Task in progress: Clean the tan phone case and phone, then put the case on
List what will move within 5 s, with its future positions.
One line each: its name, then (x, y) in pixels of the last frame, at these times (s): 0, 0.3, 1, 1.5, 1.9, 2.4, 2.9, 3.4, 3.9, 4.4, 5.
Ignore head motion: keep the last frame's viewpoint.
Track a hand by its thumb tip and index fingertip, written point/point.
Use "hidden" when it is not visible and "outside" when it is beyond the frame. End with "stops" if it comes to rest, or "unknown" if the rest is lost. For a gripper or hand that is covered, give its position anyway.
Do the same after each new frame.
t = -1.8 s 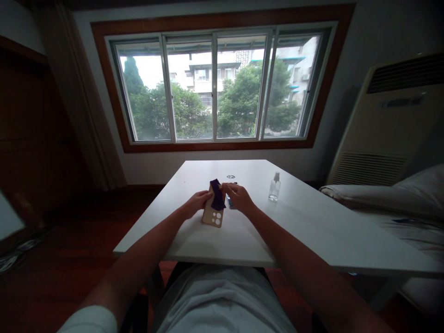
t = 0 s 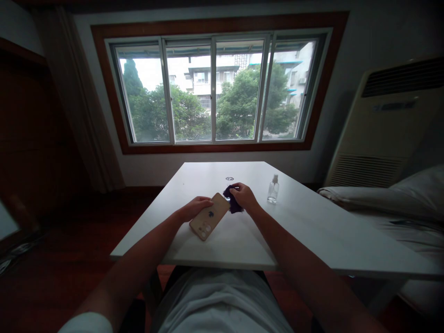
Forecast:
tan phone case: (210, 216) (209, 214) (210, 209) (217, 211) (219, 215) (219, 218) (217, 214) (220, 196) (220, 188) (218, 196) (216, 208)
purple cleaning cloth: (232, 199) (216, 187) (219, 203) (222, 199) (225, 197) (225, 200) (223, 197) (230, 185) (237, 182) (225, 181) (218, 201)
left hand: (215, 203)/(216, 207) (213, 199)/(216, 202) (212, 195)/(217, 198) (215, 199)/(219, 202) (217, 204)/(220, 208) (218, 206)/(219, 212) (216, 202)/(217, 207) (213, 197)/(213, 198) (210, 192)/(212, 197) (209, 192)/(209, 198) (206, 188)/(206, 199)
right hand: (229, 189)/(229, 187) (224, 193)/(222, 191) (221, 195)/(221, 187) (224, 185)/(223, 185) (227, 183)/(226, 182) (224, 187)/(224, 182) (222, 199)/(219, 188) (230, 182)/(230, 184) (240, 177)/(236, 182) (224, 190)/(221, 184) (216, 199)/(214, 195)

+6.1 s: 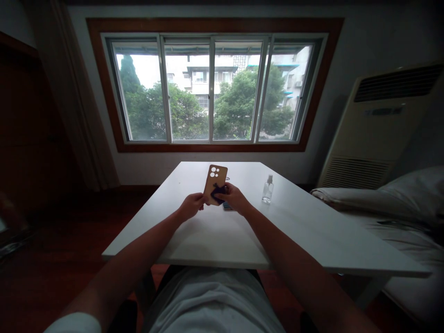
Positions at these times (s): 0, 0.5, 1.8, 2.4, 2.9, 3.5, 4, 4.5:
tan phone case: (215, 185) (210, 183) (214, 188) (213, 189) (212, 195) (211, 203) (203, 196) (216, 195)
purple cleaning cloth: (219, 193) (217, 195) (225, 191) (216, 194) (214, 195) (212, 197) (219, 193) (228, 188)
left hand: (208, 197)/(208, 204) (210, 197)/(210, 204) (201, 191)/(199, 196) (213, 213)/(213, 205) (200, 188)/(196, 180) (200, 185)/(199, 193) (190, 183)/(191, 191) (209, 197)/(207, 191)
right hand: (215, 196)/(217, 187) (214, 195)/(217, 184) (221, 188)/(222, 186) (214, 194)/(219, 181) unknown

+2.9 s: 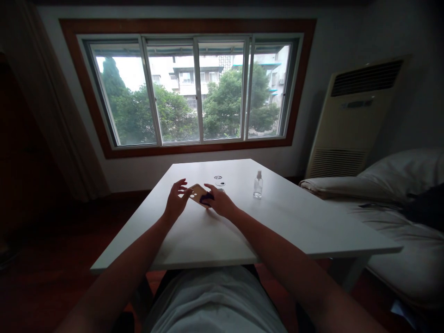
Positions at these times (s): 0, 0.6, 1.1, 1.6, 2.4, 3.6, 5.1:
purple cleaning cloth: (205, 195) (203, 197) (211, 193) (219, 187) (217, 188) (213, 184) (214, 188)
left hand: (191, 190)/(186, 181) (190, 187)/(191, 194) (181, 185)/(182, 193) (200, 198)/(199, 192) (202, 206)/(206, 195) (199, 204)/(200, 191) (203, 204)/(200, 187)

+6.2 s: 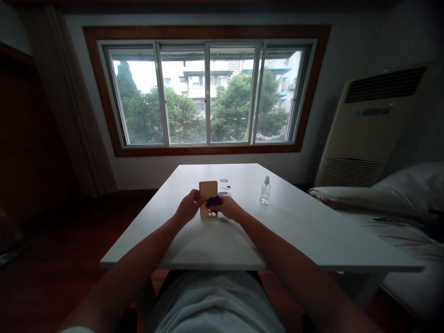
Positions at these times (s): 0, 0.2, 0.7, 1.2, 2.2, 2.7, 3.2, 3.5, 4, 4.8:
tan phone case: (209, 200) (209, 197) (214, 199) (206, 201) (211, 189) (208, 190) (207, 191) (203, 192) stops
purple cleaning cloth: (216, 196) (216, 197) (223, 186) (219, 197) (226, 191) (220, 195) (220, 193) (214, 199) (216, 196) (212, 201)
left hand: (204, 198)/(201, 197) (203, 198)/(203, 196) (209, 204)/(209, 202) (206, 199)/(203, 204) (203, 195)/(202, 195) (203, 196)/(200, 193) unknown

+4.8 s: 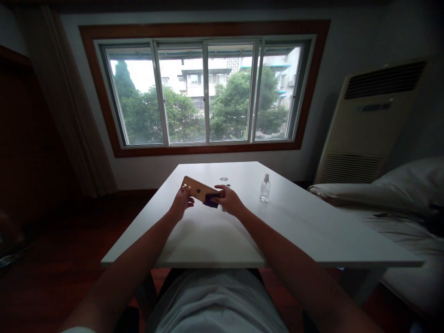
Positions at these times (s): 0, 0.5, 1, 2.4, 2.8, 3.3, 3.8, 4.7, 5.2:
tan phone case: (200, 191) (198, 191) (201, 198) (200, 195) (202, 198) (203, 198) (203, 197) (206, 213) (200, 200)
purple cleaning cloth: (212, 200) (211, 209) (222, 190) (208, 201) (211, 209) (212, 208) (211, 209) (214, 199) (208, 212)
left hand: (192, 187)/(191, 189) (190, 188)/(190, 190) (194, 192)/(193, 195) (193, 192)/(195, 194) (196, 191)/(196, 194) (198, 190)/(196, 195) (199, 190)/(198, 194) (206, 199)/(204, 204) (196, 189)/(196, 194)
right hand: (212, 199)/(214, 188) (211, 201)/(214, 195) (221, 187)/(221, 181) (208, 198)/(211, 188) (211, 211)/(209, 202) (211, 210)/(210, 201) (210, 211)/(211, 198) (213, 198)/(214, 188) (206, 214)/(205, 202)

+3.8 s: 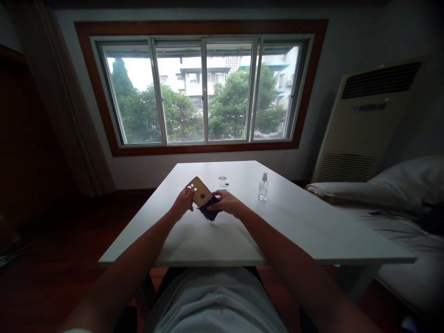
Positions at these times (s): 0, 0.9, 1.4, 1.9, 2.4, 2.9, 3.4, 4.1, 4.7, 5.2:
tan phone case: (202, 196) (205, 212) (199, 199) (206, 198) (207, 197) (210, 196) (206, 192) (205, 194) (206, 192) (200, 189)
purple cleaning cloth: (210, 208) (213, 197) (206, 211) (212, 200) (212, 194) (214, 191) (218, 181) (220, 191) (217, 190) (209, 179)
left hand: (198, 189)/(197, 193) (204, 198)/(203, 202) (195, 188)/(195, 193) (199, 190)/(198, 195) (197, 195)/(194, 181) (200, 199)/(204, 186) (200, 199)/(199, 186) (203, 203)/(201, 189) (205, 202)/(201, 190) (202, 199)/(197, 188)
right hand: (209, 210)/(210, 197) (212, 197)/(213, 187) (205, 213)/(204, 201) (209, 199)/(213, 187) (211, 194)/(215, 182) (215, 189)/(218, 178) (223, 180)/(224, 177) (216, 188)/(220, 177) (211, 192)/(212, 189) (212, 189)/(218, 178)

